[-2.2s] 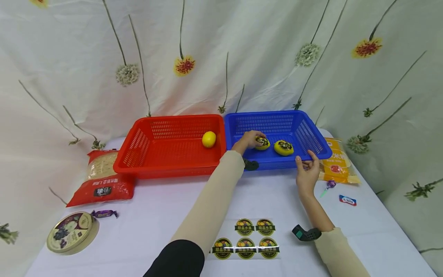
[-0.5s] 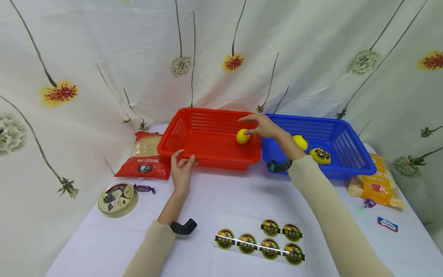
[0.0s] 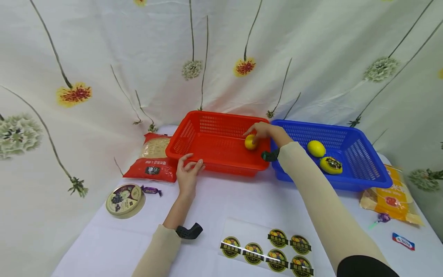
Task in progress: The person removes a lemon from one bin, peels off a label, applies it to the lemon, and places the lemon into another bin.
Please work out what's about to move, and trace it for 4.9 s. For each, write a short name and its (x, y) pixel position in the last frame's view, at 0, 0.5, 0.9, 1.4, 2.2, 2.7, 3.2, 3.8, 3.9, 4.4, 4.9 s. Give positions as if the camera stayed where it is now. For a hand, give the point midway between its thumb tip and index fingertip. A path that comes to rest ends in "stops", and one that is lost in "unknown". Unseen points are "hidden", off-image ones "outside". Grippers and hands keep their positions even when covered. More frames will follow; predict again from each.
yellow lemon: (251, 142) (249, 145) (248, 149) (243, 138) (275, 199) (274, 206) (275, 210) stops
left hand: (188, 157) (188, 156) (188, 157) (189, 157) (191, 156) (190, 156) (207, 169) (246, 224) stops
right hand: (239, 139) (237, 144) (238, 149) (231, 139) (261, 197) (260, 203) (269, 204) (274, 228) (273, 228) (273, 227) (278, 228)

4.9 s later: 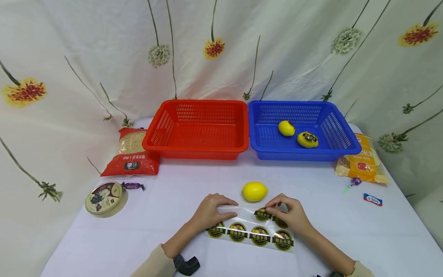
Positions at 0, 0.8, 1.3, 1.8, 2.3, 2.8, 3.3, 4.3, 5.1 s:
yellow lemon: (255, 192) (254, 192) (254, 191) (253, 192) (253, 191) (254, 191) (254, 192) (254, 192) (285, 130)
round black and gold fruit label: (263, 214) (258, 193) (258, 191) (258, 192) (258, 193) (255, 193) (255, 195) (254, 192) (284, 129)
left hand: (229, 208) (247, 192) (246, 191) (246, 191) (246, 187) (245, 187) (242, 187) (247, 192) (278, 128)
right hand: (258, 207) (251, 186) (249, 187) (248, 192) (247, 194) (251, 187) (251, 189) (304, 156) (314, 147)

